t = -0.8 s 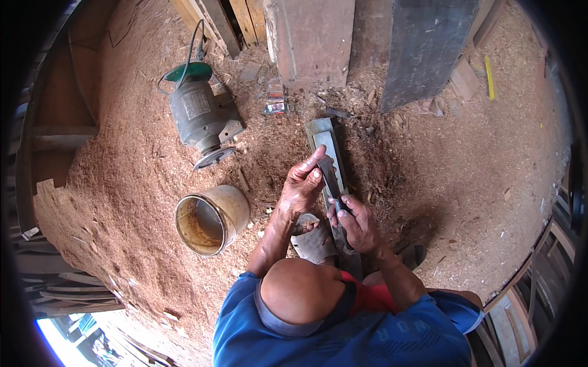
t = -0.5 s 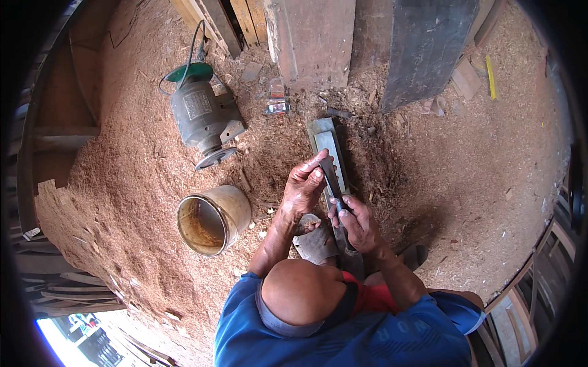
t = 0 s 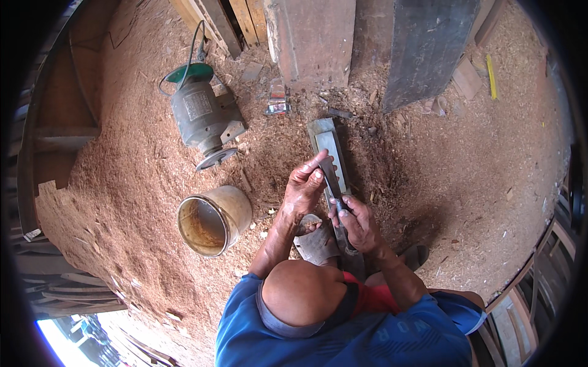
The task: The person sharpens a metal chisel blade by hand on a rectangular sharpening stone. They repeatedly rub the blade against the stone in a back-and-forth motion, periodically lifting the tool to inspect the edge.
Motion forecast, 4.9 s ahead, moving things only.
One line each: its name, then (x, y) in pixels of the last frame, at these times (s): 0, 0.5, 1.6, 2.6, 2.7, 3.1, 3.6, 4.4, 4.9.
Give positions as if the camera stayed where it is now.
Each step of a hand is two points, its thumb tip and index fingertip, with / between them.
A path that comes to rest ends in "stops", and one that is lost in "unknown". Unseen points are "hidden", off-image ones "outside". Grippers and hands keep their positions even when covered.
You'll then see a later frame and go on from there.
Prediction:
metal chisel blade: (332, 180) (330, 184) (335, 214) (337, 217) (334, 195) (335, 216) (332, 209) (329, 179) (329, 183)
left hand: (317, 174)/(322, 154) (327, 171)/(313, 148) (334, 197)/(339, 182) (336, 205)/(342, 187) (337, 188)/(340, 168) (336, 205)/(336, 188) (340, 199)/(343, 182) (338, 182)/(334, 161) (337, 186)/(334, 166)
right hand: (342, 211)/(333, 205) (344, 212)/(340, 185) (343, 218)/(349, 185) (347, 224)/(350, 189) (342, 206)/(347, 173) (343, 222)/(347, 188) (344, 218)/(350, 183) (341, 195)/(340, 168) (339, 201)/(341, 169)

